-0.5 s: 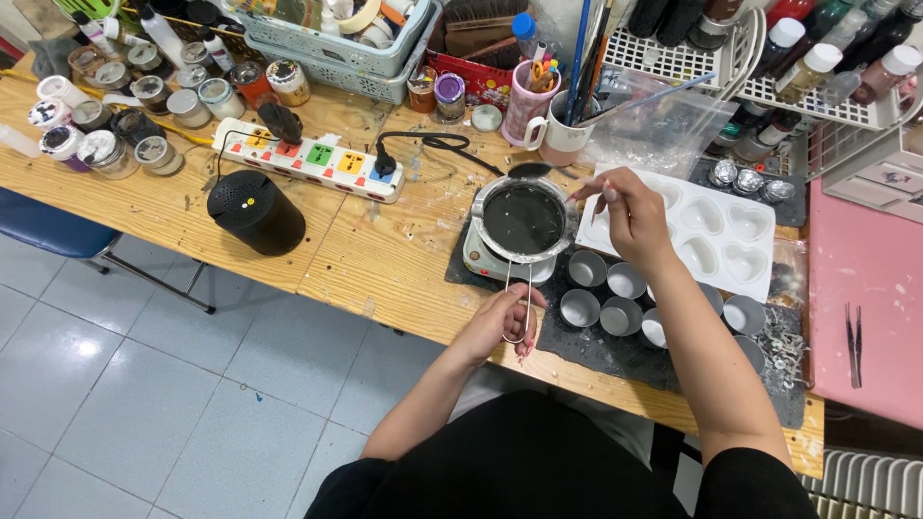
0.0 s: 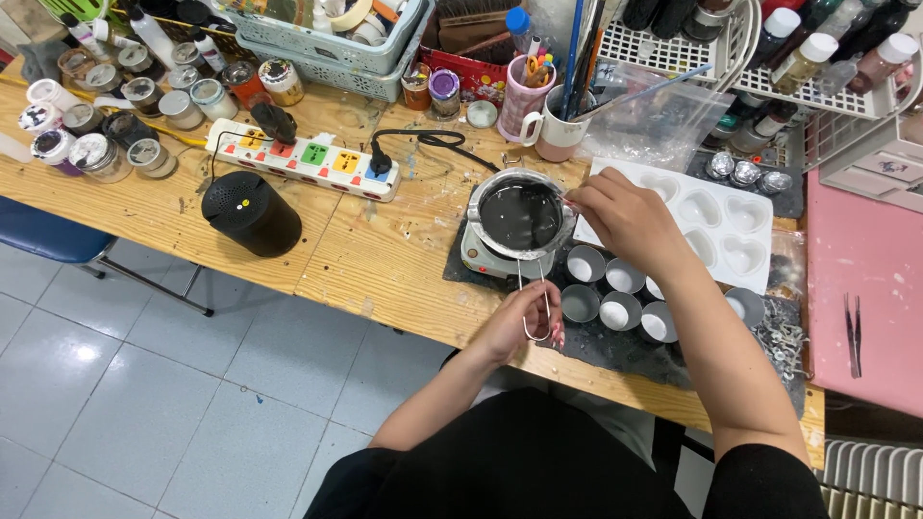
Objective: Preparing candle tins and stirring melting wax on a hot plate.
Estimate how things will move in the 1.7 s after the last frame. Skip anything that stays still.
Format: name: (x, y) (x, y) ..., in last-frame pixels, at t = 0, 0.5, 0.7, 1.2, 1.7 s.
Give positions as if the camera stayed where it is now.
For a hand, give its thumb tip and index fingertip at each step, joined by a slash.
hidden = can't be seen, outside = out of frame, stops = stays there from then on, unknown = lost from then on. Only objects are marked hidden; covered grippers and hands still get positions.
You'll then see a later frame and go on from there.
metal stirring spoon: (555, 198) (554, 209) (553, 197) (557, 219) (556, 226)
right hand: (578, 208)/(574, 200) (575, 207)/(568, 203) (571, 204)/(568, 196) (586, 209)/(580, 208) (599, 199)/(583, 211)

